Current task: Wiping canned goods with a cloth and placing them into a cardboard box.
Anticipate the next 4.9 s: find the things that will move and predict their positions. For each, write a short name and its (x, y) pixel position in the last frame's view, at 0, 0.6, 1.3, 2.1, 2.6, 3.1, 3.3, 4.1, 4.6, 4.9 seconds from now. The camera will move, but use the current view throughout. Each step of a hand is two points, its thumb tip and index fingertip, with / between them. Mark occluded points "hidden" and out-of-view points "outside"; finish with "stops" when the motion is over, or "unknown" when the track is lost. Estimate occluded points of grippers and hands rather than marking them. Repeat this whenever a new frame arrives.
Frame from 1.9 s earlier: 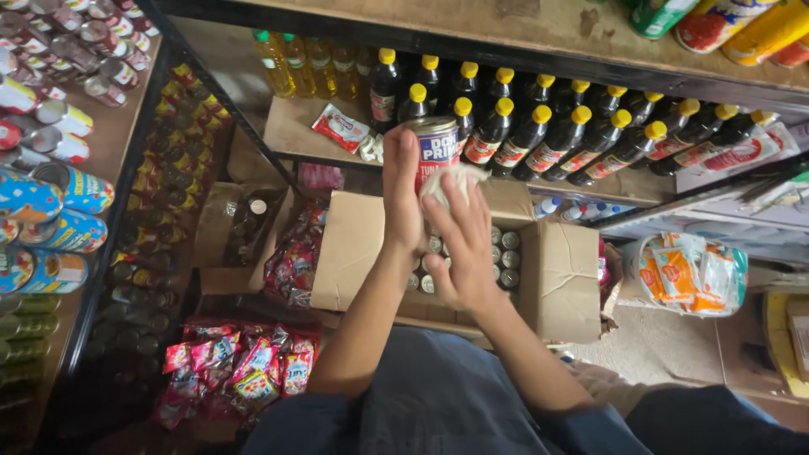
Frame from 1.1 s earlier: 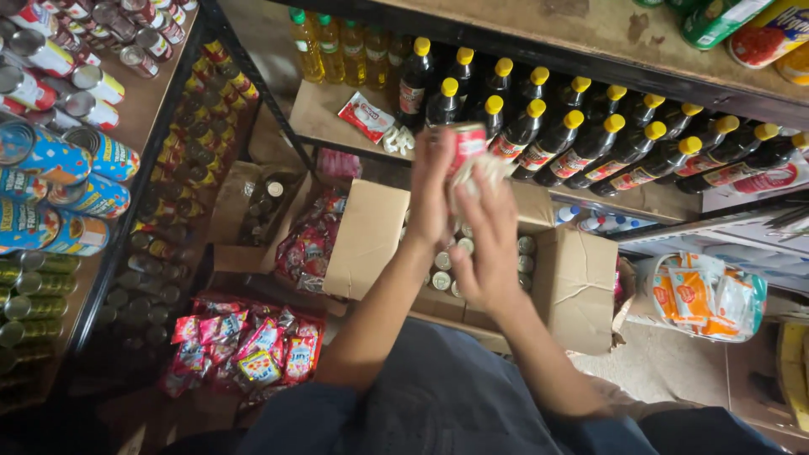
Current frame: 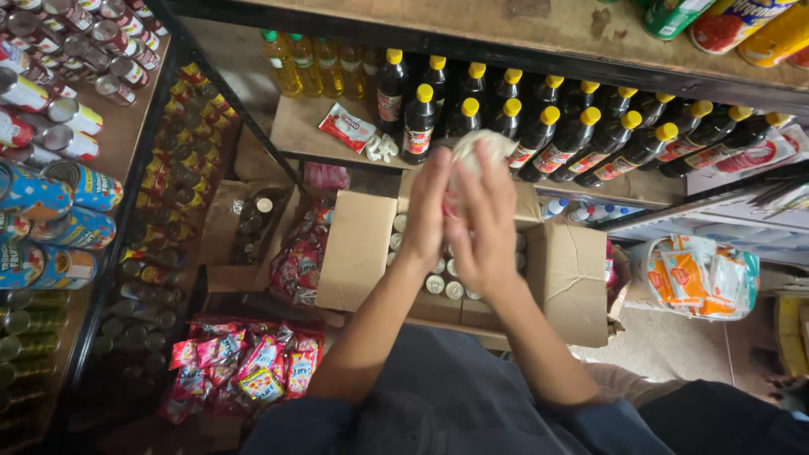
red-labeled tuna can: (453, 190) (450, 170) (458, 180) (443, 181) (456, 186) (447, 185) (441, 175) (459, 195) (459, 194) (465, 197)
white wiping cloth: (482, 155) (468, 183) (485, 176) (484, 196) (484, 180) (461, 185) (470, 211) (491, 188) (489, 198) (478, 190)
left hand: (452, 151)/(468, 138) (430, 151)/(451, 156) (486, 191)/(461, 145) (480, 182)/(451, 153) (477, 185)/(462, 155) (478, 188)/(459, 157) (468, 173)/(444, 147) (482, 185)/(473, 158) (488, 193)/(470, 167) (481, 196)/(480, 171)
right hand: (455, 229)/(458, 166) (446, 247)/(447, 186) (494, 195)/(481, 173) (476, 216)/(466, 187) (462, 221)/(460, 187) (446, 225)/(437, 192) (465, 235)/(447, 224) (475, 214)/(462, 189) (487, 206)/(483, 197) (467, 193)/(467, 193)

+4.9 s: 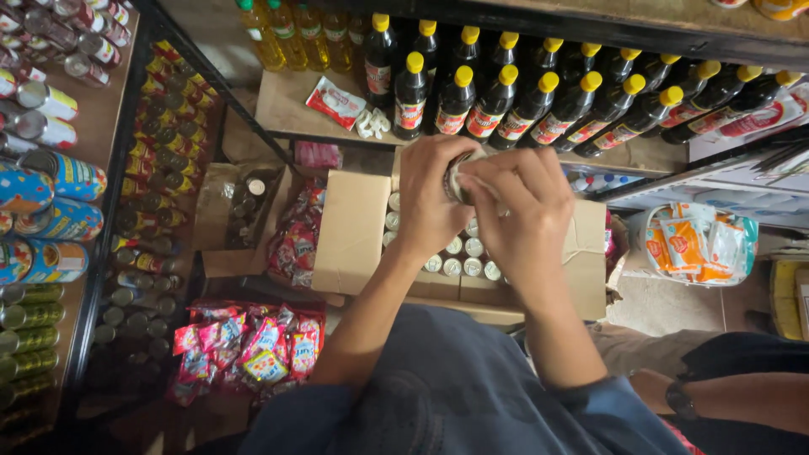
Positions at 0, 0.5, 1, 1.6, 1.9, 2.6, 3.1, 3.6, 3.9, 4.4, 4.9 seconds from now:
red-labeled tuna can: (460, 178) (452, 172) (460, 175) (447, 173) (443, 166) (407, 165) (445, 159) (447, 168) (436, 159) (443, 164) (434, 170)
white wiping cloth: (474, 171) (467, 188) (459, 184) (461, 183) (486, 161) (457, 199) (461, 176) (459, 189) (454, 188) (441, 187) (453, 170)
left hand: (477, 175)/(475, 150) (476, 175)/(462, 146) (479, 176)/(469, 150) (480, 171)/(454, 137) (436, 135)/(434, 133) (376, 128)/(404, 114) (421, 146)/(452, 145) (422, 143)/(429, 145) (422, 142)/(421, 141) (419, 146)/(419, 149) (416, 148)/(418, 151)
right hand: (462, 174)/(463, 174) (465, 189)/(473, 188) (454, 194)/(456, 192) (472, 182)/(477, 183) (501, 178)/(496, 154) (464, 209)/(459, 189) (455, 192)/(449, 184) (470, 179)/(456, 182) (467, 184)/(455, 185) (456, 185)/(442, 183) (462, 168)/(447, 173)

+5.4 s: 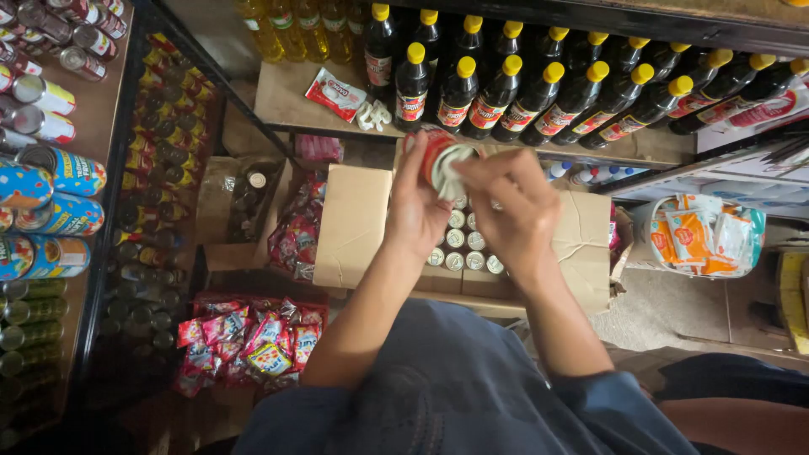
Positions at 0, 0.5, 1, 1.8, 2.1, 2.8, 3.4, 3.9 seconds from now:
red-labeled tuna can: (445, 161) (450, 157) (443, 168) (436, 156) (428, 169) (453, 173) (494, 184) (457, 231)
white wiping cloth: (455, 176) (439, 180) (463, 175) (451, 149) (444, 132) (471, 127) (532, 205) (477, 253)
left hand: (422, 137)/(428, 140) (425, 138)/(438, 139) (422, 140)/(433, 137) (416, 141)/(422, 128) (420, 144)/(424, 135) (446, 143)/(444, 131) (498, 172)/(491, 161) (463, 246)/(452, 215)
right hand: (467, 168)/(454, 175) (452, 181)/(447, 190) (472, 169)/(458, 177) (425, 249)/(428, 179) (429, 238)/(434, 153) (455, 218)/(469, 138) (521, 214)/(529, 184) (466, 239)/(467, 220)

